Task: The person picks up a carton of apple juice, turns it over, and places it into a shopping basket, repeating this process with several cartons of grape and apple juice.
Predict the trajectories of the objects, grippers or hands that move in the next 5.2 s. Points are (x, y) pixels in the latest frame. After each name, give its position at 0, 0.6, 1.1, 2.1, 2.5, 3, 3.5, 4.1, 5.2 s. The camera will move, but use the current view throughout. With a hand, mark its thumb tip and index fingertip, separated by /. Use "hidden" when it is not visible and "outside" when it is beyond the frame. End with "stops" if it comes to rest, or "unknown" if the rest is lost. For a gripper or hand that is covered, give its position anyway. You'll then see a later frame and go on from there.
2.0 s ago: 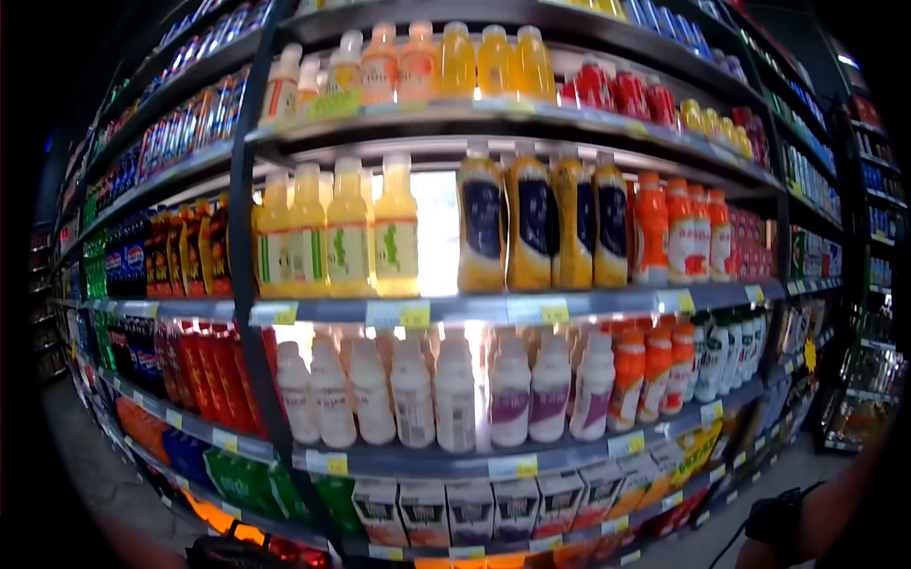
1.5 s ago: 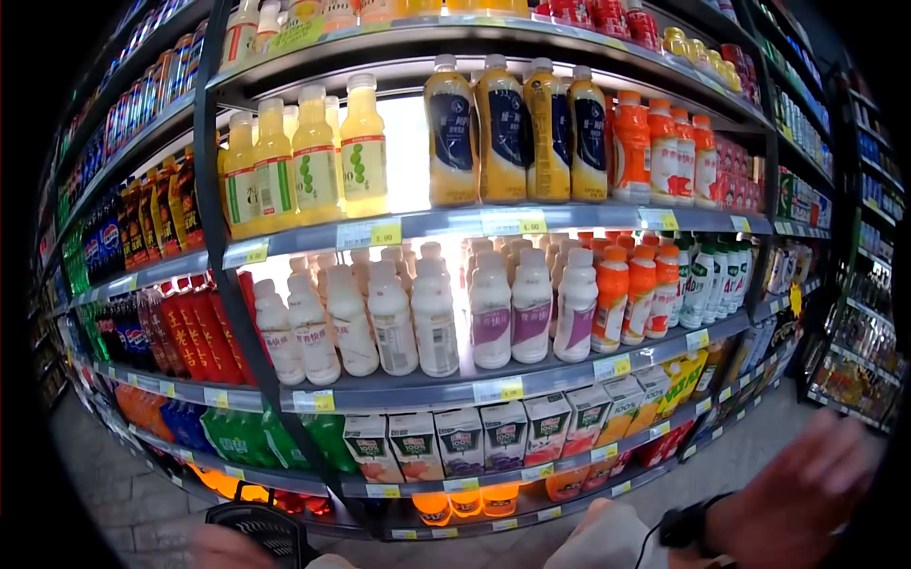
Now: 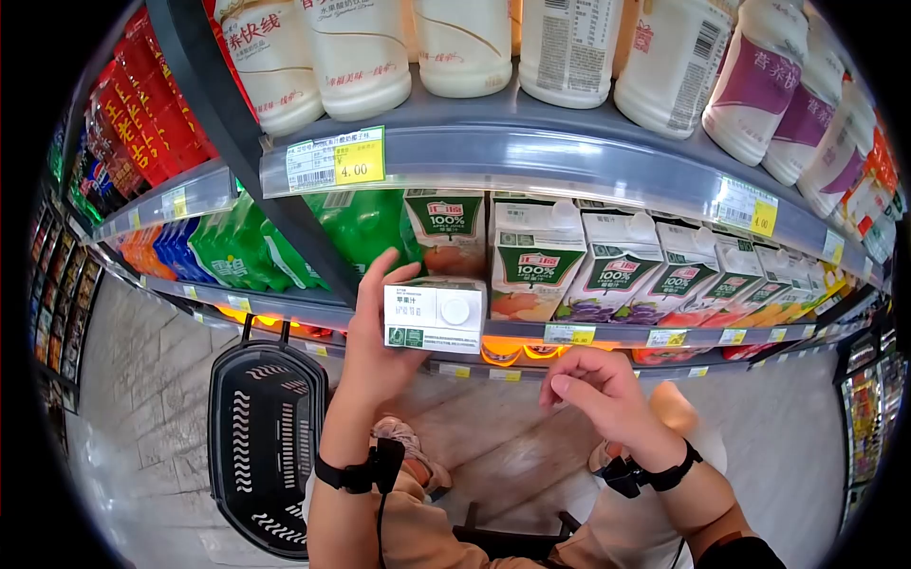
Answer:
green and white apple juice carton: (434, 316) (511, 386) (545, 399) (210, 496) (288, 475) (326, 496) (305, 506) stops
green and white apple juice carton: (535, 265) (535, 265) (535, 265) (535, 265) (535, 265) (535, 265) (535, 265) (535, 265) (524, 294)
left hand: (438, 340)/(412, 277) (504, 350)/(487, 314) (536, 340)/(529, 319) (207, 487)/(186, 477) (292, 491)/(273, 476) (329, 513)/(319, 495) (289, 480)/(280, 465) (578, 304)/(573, 307) (532, 323)/(513, 257)
right hand: (556, 383)/(548, 386) (558, 380)/(568, 323) (560, 385)/(560, 347) (211, 483)/(233, 485) (269, 426)/(283, 439) (273, 427)/(287, 435) (255, 391)/(260, 407) (675, 299)/(622, 316) (655, 279)/(600, 310)

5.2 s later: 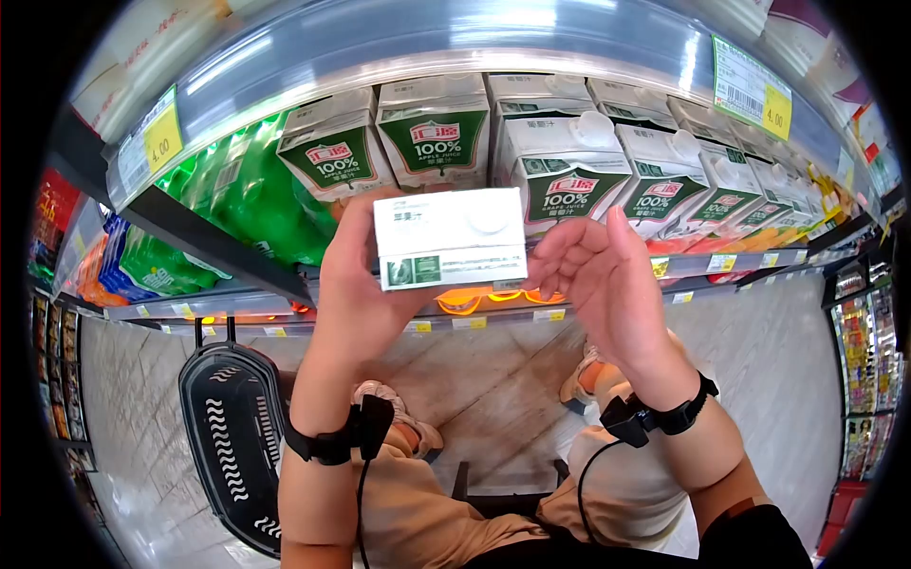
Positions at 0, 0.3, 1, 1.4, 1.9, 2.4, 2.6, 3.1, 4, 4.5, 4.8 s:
green and white apple juice carton: (450, 239) (436, 229) (468, 341) (462, 351) (453, 373) (201, 529) (175, 508) (246, 473) (297, 504) stops
left hand: (454, 281)/(412, 196) (428, 237)/(385, 171) (415, 226)/(455, 238) (412, 233)/(453, 247) (449, 311)/(449, 263) (151, 493)/(157, 460) (150, 499)/(143, 487) (254, 488)/(232, 469) (264, 459)/(259, 450) (541, 246)/(498, 163) (555, 260)/(540, 166)
right hand: (622, 201)/(545, 253) (574, 226)/(542, 222) (488, 295)/(480, 262) (482, 306)/(473, 276) (470, 341)/(461, 284) (172, 518)/(177, 475) (167, 478)/(171, 460) (207, 435)/(212, 437) (207, 441)/(207, 439) (650, 298)/(606, 301) (691, 244)/(640, 274)

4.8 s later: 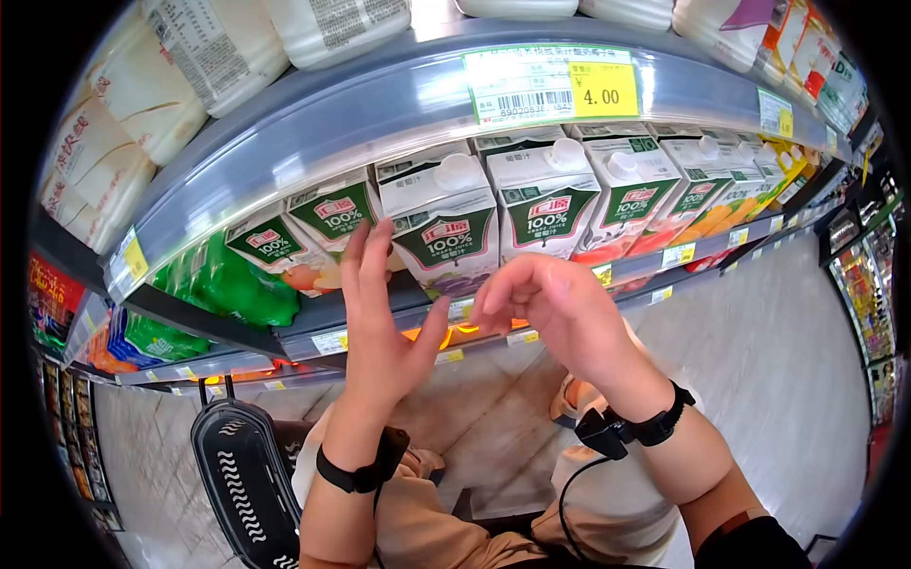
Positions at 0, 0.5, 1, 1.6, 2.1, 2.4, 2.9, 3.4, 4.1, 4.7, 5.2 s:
grape juice carton: (444, 230) (449, 245) (467, 284) (467, 294) (463, 297) (467, 309) (341, 519) outside outside (272, 523) (256, 529)
black plastic shopping basket: (249, 484) (249, 484) (249, 484) (249, 484) (249, 484) (249, 484) (249, 484) (278, 497) (305, 489) stops
left hand: (441, 301)/(396, 226) (459, 285)/(417, 254) (460, 311)/(427, 257) (451, 315)/(420, 258) (453, 316)/(422, 260) (457, 323)/(426, 267) (314, 499)/(233, 412) (330, 525)/(311, 512) (247, 554)/(205, 522) (336, 520)/(315, 501) (325, 516)/(321, 511)
right hand: (538, 267)/(492, 306) (556, 208)/(516, 272) (565, 210)/(530, 273) (537, 218)/(517, 277) (526, 229)/(518, 277) (497, 321)/(529, 188) (377, 526)/(352, 460) outside/(267, 533) (240, 553)/(217, 531) (257, 466)/(259, 445) (245, 427)/(250, 423)

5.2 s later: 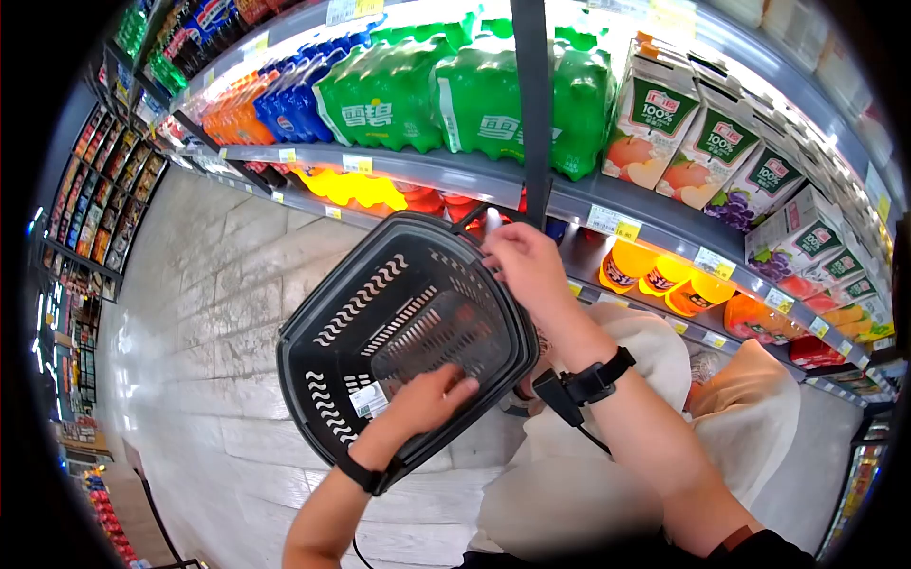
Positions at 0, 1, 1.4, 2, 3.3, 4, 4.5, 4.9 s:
grape juice carton: (435, 347) (433, 275) stops
black plastic shopping basket: (407, 349) (387, 379) (347, 345) (351, 340) (429, 324) (413, 298) (394, 298) (394, 298)
left hand: (474, 389)/(457, 382) (486, 468)/(452, 474) (417, 326)/(393, 351) (395, 460)/(384, 447) (478, 420)/(469, 411) (446, 400)/(437, 381) (801, 175)/(794, 178) (788, 184)/(802, 142)
right hand: (488, 241)/(486, 241) (505, 247)/(507, 252) (515, 241)/(519, 245) (512, 249)/(517, 251) (541, 244)/(545, 249) (761, 217)/(738, 227) (811, 225)/(796, 223) (829, 228)/(817, 230)

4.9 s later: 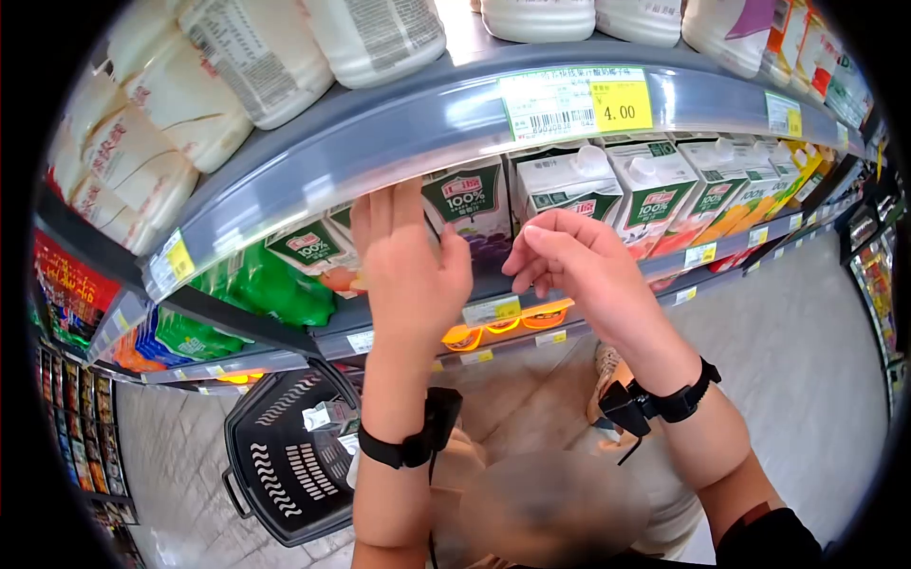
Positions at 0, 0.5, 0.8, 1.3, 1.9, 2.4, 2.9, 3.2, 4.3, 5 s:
grape juice carton: (467, 206) (467, 209) (493, 259) (473, 308) (366, 430) (262, 465) (329, 452) (331, 436) stops
left hand: (441, 226)/(414, 164) (468, 248)/(443, 196) (498, 285)/(461, 230) (464, 282)/(429, 230) (356, 480)/(293, 412) (266, 478)/(242, 458) (322, 465)/(319, 440) (331, 448)/(322, 425) (369, 438)/(373, 411) (362, 462)/(378, 441)
right hand: (531, 230)/(517, 246) (531, 207)/(525, 232) (551, 200)/(545, 231) (480, 317)/(487, 242) (375, 476)/(354, 391) (245, 423)/(256, 421) (261, 413)/(269, 409) (263, 414)/(272, 410) (258, 397)/(273, 402) (264, 389)/(278, 395)

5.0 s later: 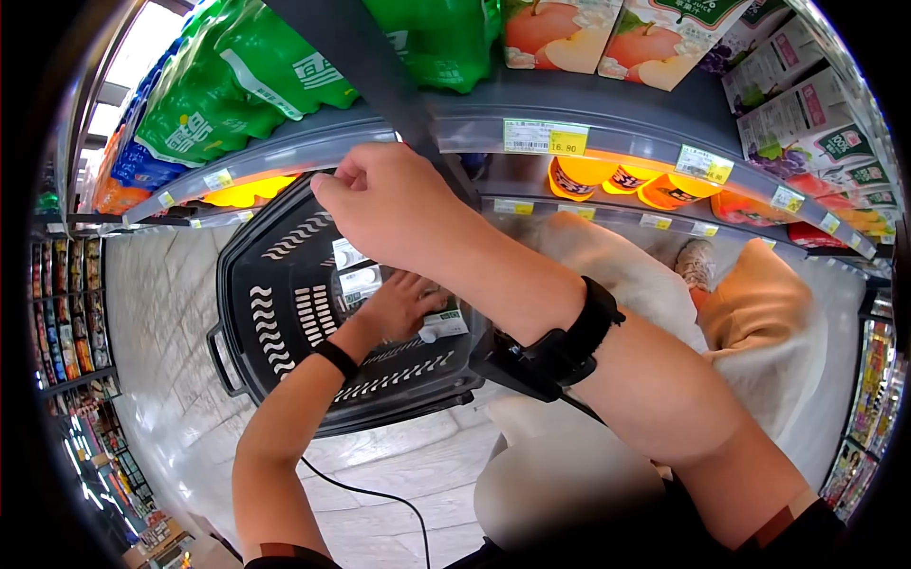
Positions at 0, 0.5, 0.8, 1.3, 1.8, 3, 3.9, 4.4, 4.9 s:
green and white apple juice carton: (444, 320) (445, 313) (421, 292) hidden hidden hidden hidden hidden hidden
grape juice carton: (804, 135) (804, 135) (804, 135) (804, 135) (804, 135) (804, 135) (802, 173) (774, 168) (526, 333)
left hand: (417, 322)/(452, 295) (426, 347)/(463, 320) (436, 325)/(457, 283) (422, 270)/(423, 224) (397, 292)/(399, 244) unknown
right hand: (328, 182)/(348, 199) (329, 179)/(348, 201) (337, 178)/(353, 198) (328, 178)/(344, 194) (320, 185)/(340, 201) (885, 189)/(876, 192) unknown

